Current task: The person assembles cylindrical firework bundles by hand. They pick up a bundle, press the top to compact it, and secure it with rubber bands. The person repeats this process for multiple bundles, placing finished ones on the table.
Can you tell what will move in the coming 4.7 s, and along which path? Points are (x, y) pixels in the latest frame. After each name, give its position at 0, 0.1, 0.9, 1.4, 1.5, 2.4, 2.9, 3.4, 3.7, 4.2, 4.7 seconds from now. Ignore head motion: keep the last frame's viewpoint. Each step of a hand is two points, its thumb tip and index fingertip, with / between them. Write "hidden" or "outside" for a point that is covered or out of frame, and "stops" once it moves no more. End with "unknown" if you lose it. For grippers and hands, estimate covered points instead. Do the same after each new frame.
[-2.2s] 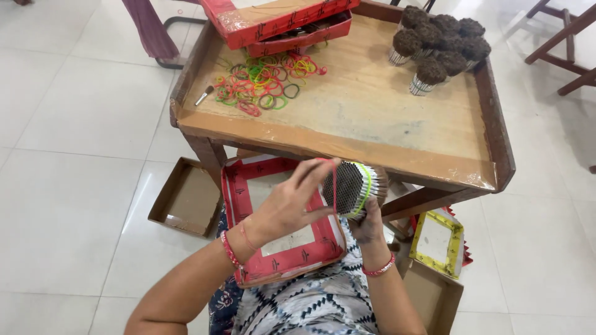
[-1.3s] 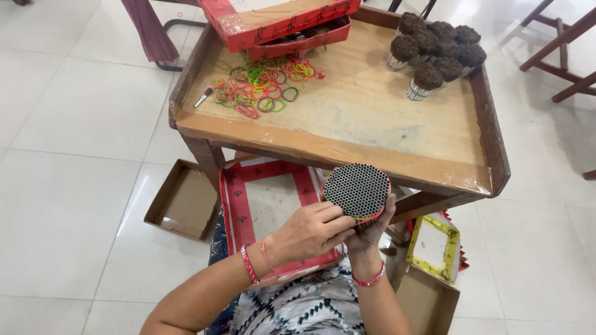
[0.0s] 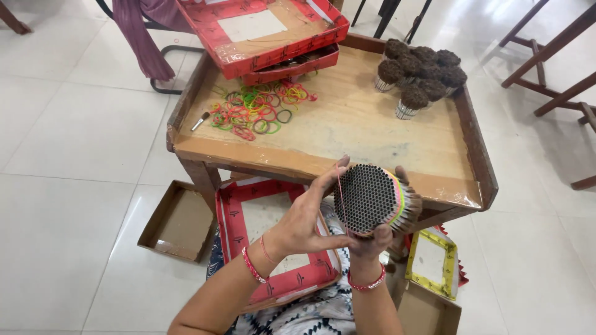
large round bundle of brown-tipped tubes: (374, 199) (373, 204) (361, 220) (348, 227) (346, 230) (353, 137) (353, 127) (365, 124) (355, 167) (343, 213) (350, 213)
pink rubber band: hidden hidden hidden hidden hidden hidden hidden (326, 92) (327, 139) (305, 192) (364, 212)
left hand: (353, 241)/(338, 164) (352, 245)/(338, 167) (345, 252)/(338, 177) (334, 226)/(338, 187) (334, 227)/(338, 190) (304, 192)/(300, 193) (295, 107)/(293, 102) (317, 94)/(313, 90) (326, 131)/(326, 125) (305, 198)/(306, 162) (345, 252)/(342, 179)
right hand: (393, 228)/(399, 176) (376, 230)/(400, 174) (330, 250)/(374, 198) (324, 252)/(348, 209) (324, 253)/(348, 212) (344, 159)/(353, 116) (344, 147)/(357, 111) (390, 120)/(363, 95) (389, 167)/(350, 137) (377, 213)/(339, 188) (370, 219)/(344, 195)

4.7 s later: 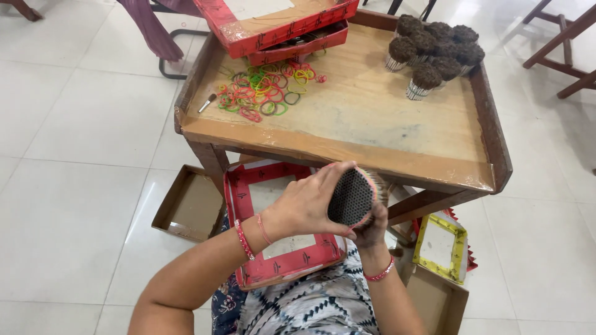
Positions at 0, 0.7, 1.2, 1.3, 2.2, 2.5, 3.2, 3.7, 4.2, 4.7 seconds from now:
large round bundle of brown-tipped tubes: (357, 197) (356, 216) (374, 189) (369, 189) (382, 197) (365, 191) (349, 207) (396, 134) (375, 116) (385, 143)
pink rubber band: (372, 196) (352, 196) (374, 221) (374, 217) (315, 175) (338, 191) (336, 184) hidden hidden hidden
left hand: (350, 236)/(349, 162) (335, 184)/(352, 160) (345, 235)/(363, 225) (346, 234)/(364, 224) (327, 203)/(311, 139) (353, 229)/(338, 158) (337, 198)/(340, 173) (308, 168)/(311, 166) (306, 162)/(304, 156) (311, 98)/(314, 92)
right hand: (377, 204)/(351, 179) (386, 225)/(354, 194) (407, 193)/(386, 170) (404, 194)/(383, 172) (423, 215)/(389, 164) (370, 231)/(394, 157) (327, 240)/(349, 191) (381, 154)/(396, 101) (361, 129)/(379, 93) (408, 133)/(374, 112)

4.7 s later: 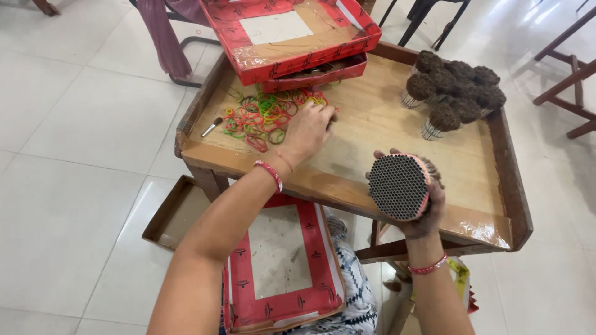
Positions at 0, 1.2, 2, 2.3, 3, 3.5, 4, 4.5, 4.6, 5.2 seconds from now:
large round bundle of brown-tipped tubes: (402, 186) (379, 245) (431, 233) (435, 238) (380, 256) (357, 262) (402, 171) (492, 180) stops
bunch of three brown-tipped tube bundles: (441, 109) (441, 109) (441, 109) (441, 109) (441, 109) (441, 109) (441, 109) (441, 109) (441, 109) (428, 100)
yellow rubber band: hidden (383, 248) (378, 263) (340, 234) (348, 239) (349, 227) hidden hidden hidden hidden
left hand: (327, 127)/(331, 121) (374, 288)/(383, 209) (346, 295)/(344, 289) (258, 224)/(269, 216) (358, 281)/(353, 202) (345, 227)/(351, 207) (339, 224)/(335, 221) (365, 177)/(362, 173) (380, 152)/(376, 146) (413, 109)/(416, 61)
right hand: (429, 182)/(392, 150) (383, 252)/(369, 218) (467, 244)/(442, 206) (471, 257)/(431, 207) (341, 290)/(403, 221) (330, 287)/(363, 230) (389, 191)/(398, 140) (438, 136)/(488, 111) (431, 115)/(489, 97) (450, 85)/(448, 98)

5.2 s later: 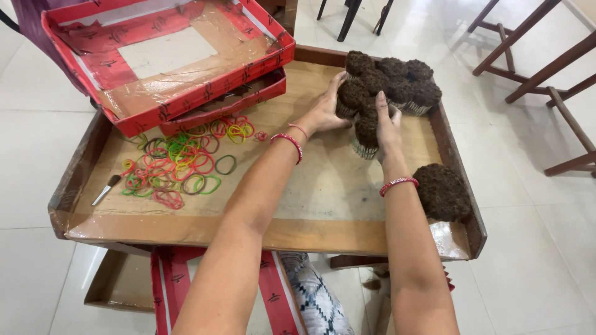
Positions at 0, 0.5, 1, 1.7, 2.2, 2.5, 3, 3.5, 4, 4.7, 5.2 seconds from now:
bunch of three brown-tipped tube bundles: (364, 112) (321, 163) (317, 189) (314, 187) (313, 186) (315, 184) (309, 199) (309, 199) (309, 199) (316, 206) (299, 232)
yellow-green rubber band: hidden hidden hidden hidden hidden hidden (291, 217) (318, 246) (308, 207) (311, 205) hidden
left hand: (351, 122)/(345, 70) (299, 166)/(290, 137) (304, 213)/(288, 147) (297, 212)/(292, 143) (287, 208)/(289, 144) (254, 140)/(253, 135) (280, 213)/(278, 187) (265, 256)/(290, 247) (265, 162)/(284, 143) (283, 186)/(281, 159) (298, 225)/(279, 160)
right hand: (381, 95)/(386, 104) (343, 148)/(355, 143) (316, 225)/(358, 162) (307, 218)/(342, 169) (303, 218)/(350, 168) (303, 216)/(360, 171) (310, 242)/(331, 204) (350, 259)/(347, 244) (339, 216)/(345, 158) (339, 201)/(349, 182) (331, 225)/(336, 149)

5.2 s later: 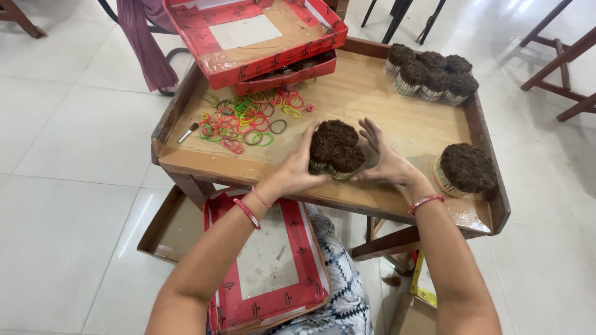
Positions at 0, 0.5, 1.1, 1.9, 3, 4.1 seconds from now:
bunch of three brown-tipped tube bundles: (335, 149) (327, 142) (324, 149) (322, 153) (314, 151) (320, 155)
left hand: (327, 178)/(316, 119) (316, 170)/(309, 108) (306, 154)/(293, 134) (301, 165)/(303, 129) (300, 164)/(294, 140) (308, 158)/(290, 129)
right hand: (355, 181)/(365, 116) (332, 173)/(354, 122) (325, 172)/(356, 122) (329, 187)/(353, 113) (319, 178)/(358, 111) (315, 150)/(337, 126)

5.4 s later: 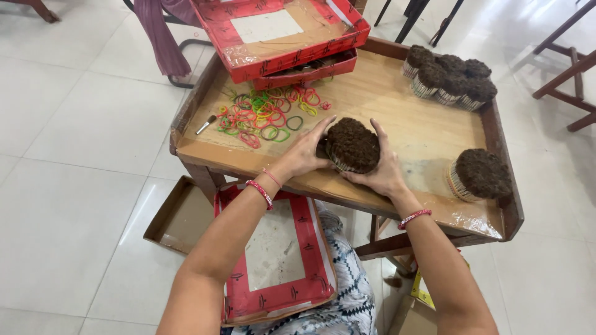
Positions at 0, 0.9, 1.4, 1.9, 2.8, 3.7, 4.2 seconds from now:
bunch of three brown-tipped tube bundles: (352, 146) (385, 173) (362, 145) (357, 142) (368, 168) (388, 151) (358, 142)
yellow-green rubber band: hidden (389, 156) (358, 169) hidden hidden hidden (350, 163)
left hand: (333, 166)/(336, 115) (337, 217)/(354, 207) (339, 157)/(342, 113) (340, 166)/(343, 107) (381, 190)/(393, 181) (307, 138)/(309, 127) (331, 155)/(333, 107)
right hand: (343, 175)/(375, 119) (404, 197)/(377, 165) (351, 182)/(414, 139) (349, 170)/(387, 108) (384, 182)/(374, 174) (369, 166)/(434, 140) (359, 174)/(407, 116)

